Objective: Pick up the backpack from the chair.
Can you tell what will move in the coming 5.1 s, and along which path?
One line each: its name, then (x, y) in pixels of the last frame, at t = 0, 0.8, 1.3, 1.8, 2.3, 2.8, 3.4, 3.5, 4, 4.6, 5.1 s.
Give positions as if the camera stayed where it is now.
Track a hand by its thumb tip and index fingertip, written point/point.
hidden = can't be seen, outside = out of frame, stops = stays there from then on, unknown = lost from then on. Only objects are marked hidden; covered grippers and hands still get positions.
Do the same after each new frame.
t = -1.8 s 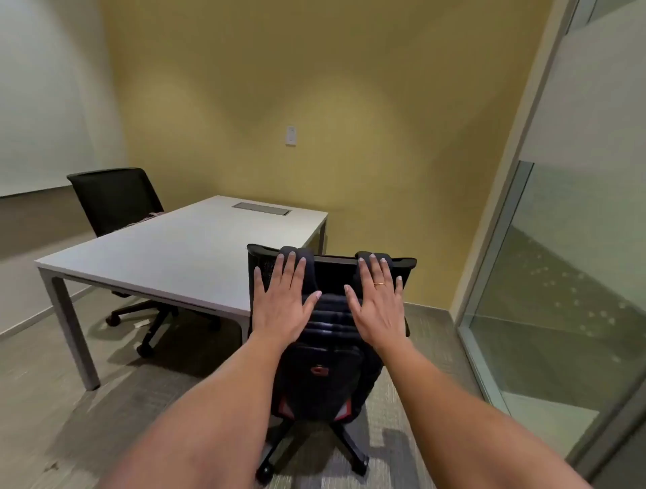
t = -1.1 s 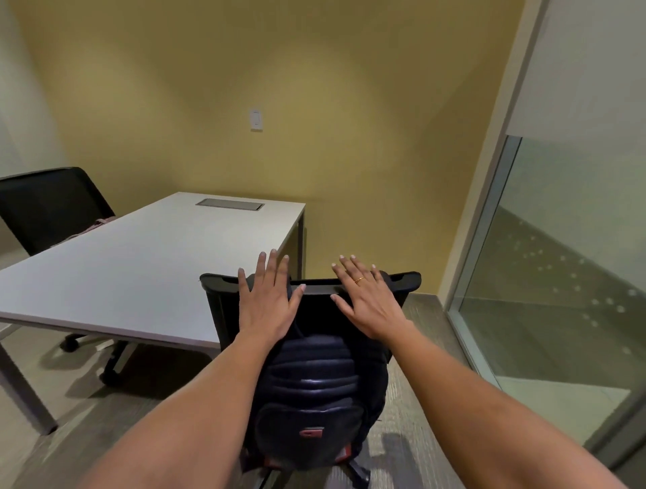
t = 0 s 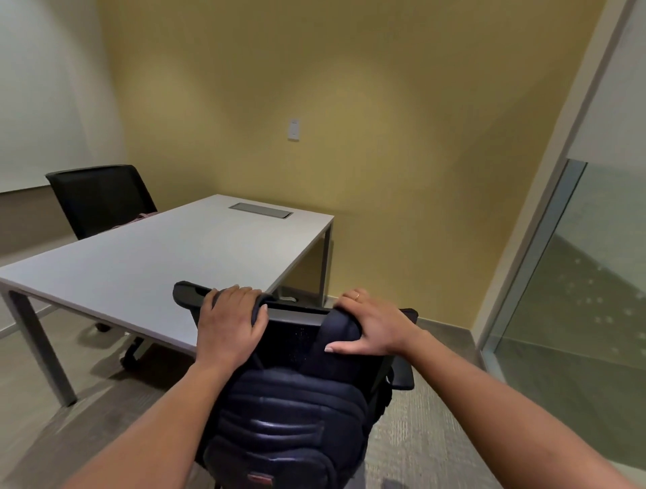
black backpack with red logo: (288, 423) (294, 419) (296, 416) (290, 419) (285, 429) (282, 436) (264, 425) (261, 421) (249, 429) (242, 448) outside
left hand: (263, 305)/(257, 305) (260, 306)/(258, 302) (259, 306)/(255, 301) (259, 306)/(254, 299) (262, 306)/(255, 301) (265, 304)/(258, 299) (231, 285)/(203, 284) (220, 280)/(199, 283) (178, 277)/(163, 287) (161, 280)/(134, 294) (301, 261)/(264, 271)
right hand: (325, 347)/(335, 312) (357, 340)/(350, 306) (371, 340)/(367, 310) (377, 322)/(376, 305) (393, 360)/(387, 305) (376, 348)/(392, 324) (328, 336)/(354, 323) (322, 332)/(351, 321) (300, 315)/(336, 313) (352, 279)/(390, 301) unknown

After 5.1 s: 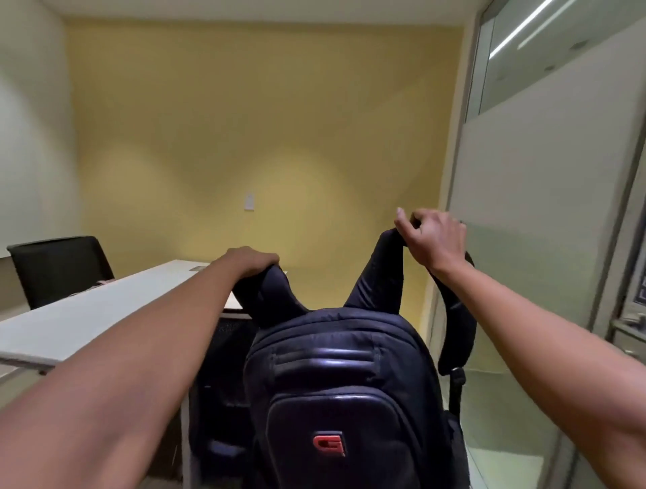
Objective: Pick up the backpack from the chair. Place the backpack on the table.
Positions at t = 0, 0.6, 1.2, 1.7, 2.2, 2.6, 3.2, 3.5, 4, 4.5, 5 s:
black backpack with red logo: (343, 403) (490, 376) (456, 289) (437, 263) (445, 266) (435, 252) (395, 242) (382, 240) (349, 237) (304, 231) (269, 227)
left hand: (278, 259)/(259, 270) (404, 308)/(412, 289) (468, 219)/(458, 215) (449, 208)/(439, 211) (446, 229)/(443, 225) (435, 218)/(426, 222) (395, 221)/(390, 220) (377, 220)/(370, 222) (345, 217)/(340, 218) (300, 207)/(294, 205) (263, 202)/(256, 202)
right hand: (398, 212)/(417, 235) (523, 159)/(536, 187) (563, 165)/(570, 172) (455, 213)/(461, 211) (451, 225)/(456, 228) (438, 218)/(441, 220) (402, 218)/(399, 218) (384, 217)/(379, 218) (345, 219)/(344, 219) (304, 208)/(301, 209) (265, 202)/(262, 202)

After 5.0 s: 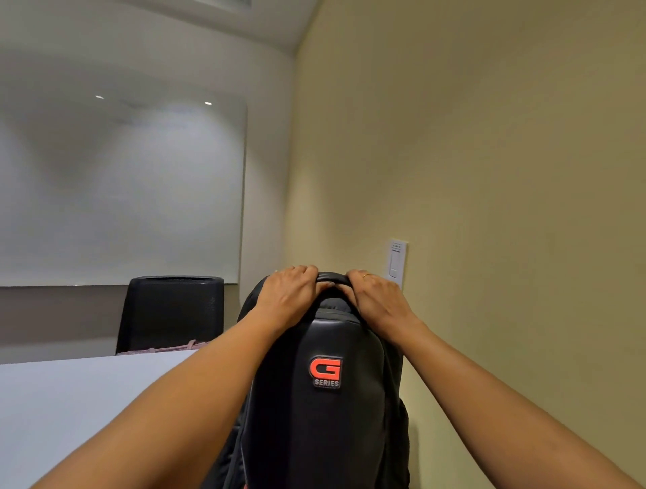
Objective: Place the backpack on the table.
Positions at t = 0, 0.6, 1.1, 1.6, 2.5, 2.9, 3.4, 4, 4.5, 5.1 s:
black backpack with red logo: (318, 393) (296, 371) (288, 371) (265, 375) (258, 384) (263, 382) (302, 386) (350, 378) (361, 377) (338, 387)
left hand: (331, 276)/(310, 273) (296, 295)/(290, 280) (284, 294)/(276, 277) (255, 297)/(234, 281) (273, 293)/(267, 279) (294, 292)/(292, 278) (326, 292)/(308, 280) (381, 303)/(370, 286) (391, 303)/(384, 285) (329, 337)/(323, 304)
right hand: (338, 278)/(349, 275) (305, 297)/(312, 281) (291, 298)/(301, 281) (264, 299)/(263, 278) (209, 317)/(277, 295) (209, 327)/(284, 297) (291, 333)/(327, 293) (400, 337)/(411, 313) (400, 362)/(410, 323) (329, 345)/(361, 349)

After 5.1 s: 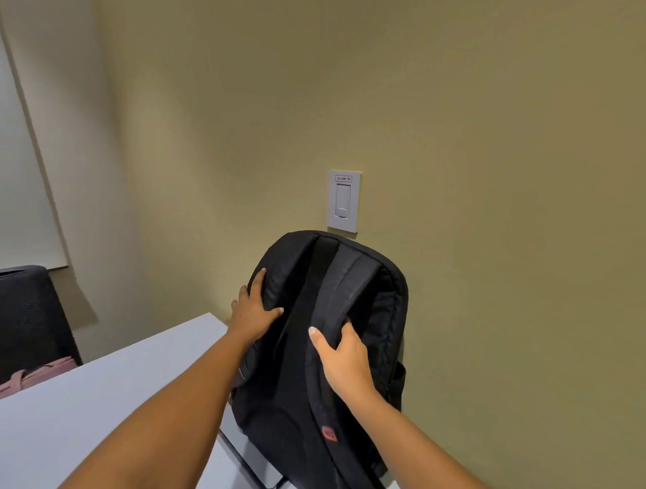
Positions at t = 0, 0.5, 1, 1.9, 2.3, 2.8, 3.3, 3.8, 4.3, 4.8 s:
black backpack with red logo: (321, 365) (302, 372) (315, 368) (325, 353) (323, 355) stops
left hand: (284, 308)/(261, 269) (250, 275)/(244, 254) (280, 329)/(266, 295) (315, 345)/(290, 304) (307, 351)/(287, 309) (298, 369)/(278, 330) (312, 431)/(294, 383) (386, 479)/(352, 416) outside outside
right hand: (311, 323)/(341, 312) (302, 319)/(294, 334) (311, 348)/(353, 318) (329, 366)/(336, 317) (326, 361)/(331, 308) (309, 382)/(319, 333) (346, 424)/(359, 370) (429, 466)/(436, 402) outside outside

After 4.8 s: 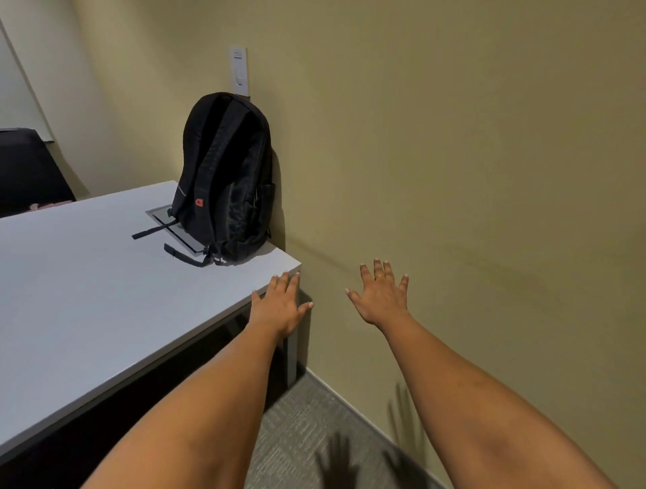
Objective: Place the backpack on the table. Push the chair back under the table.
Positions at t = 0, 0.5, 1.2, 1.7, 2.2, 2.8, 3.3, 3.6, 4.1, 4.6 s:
left hand: (311, 298)/(296, 268) (390, 420)/(371, 366) outside unknown
right hand: (348, 285)/(364, 260) (432, 418)/(457, 380) outside unknown

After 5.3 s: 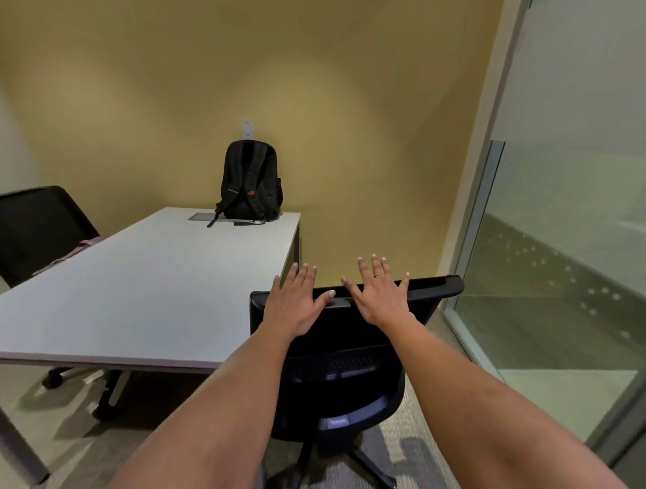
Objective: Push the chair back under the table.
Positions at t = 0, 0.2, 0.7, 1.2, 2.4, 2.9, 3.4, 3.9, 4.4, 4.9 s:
black mesh office chair: (341, 363) (340, 360) (351, 355) (367, 338) (391, 269) (396, 249) (389, 233) (373, 221) (364, 215) (351, 209)
left hand: (332, 288)/(313, 261) (335, 288)/(312, 263) (341, 282)/(321, 271) (348, 274)/(336, 276) (378, 227)/(353, 217) (377, 217)/(356, 220) (376, 208)/(359, 211) (362, 198)/(346, 202) (347, 192)/(334, 189) (334, 190)/(322, 187)
right hand: (345, 277)/(362, 254) (343, 277)/(358, 258) (352, 280)/(356, 265) (367, 271)/(364, 255) (382, 226)/(369, 214) (388, 213)/(372, 203) (381, 201)/(365, 194) (366, 192)/(349, 187) (353, 188)/(337, 184) (341, 184)/(325, 181)

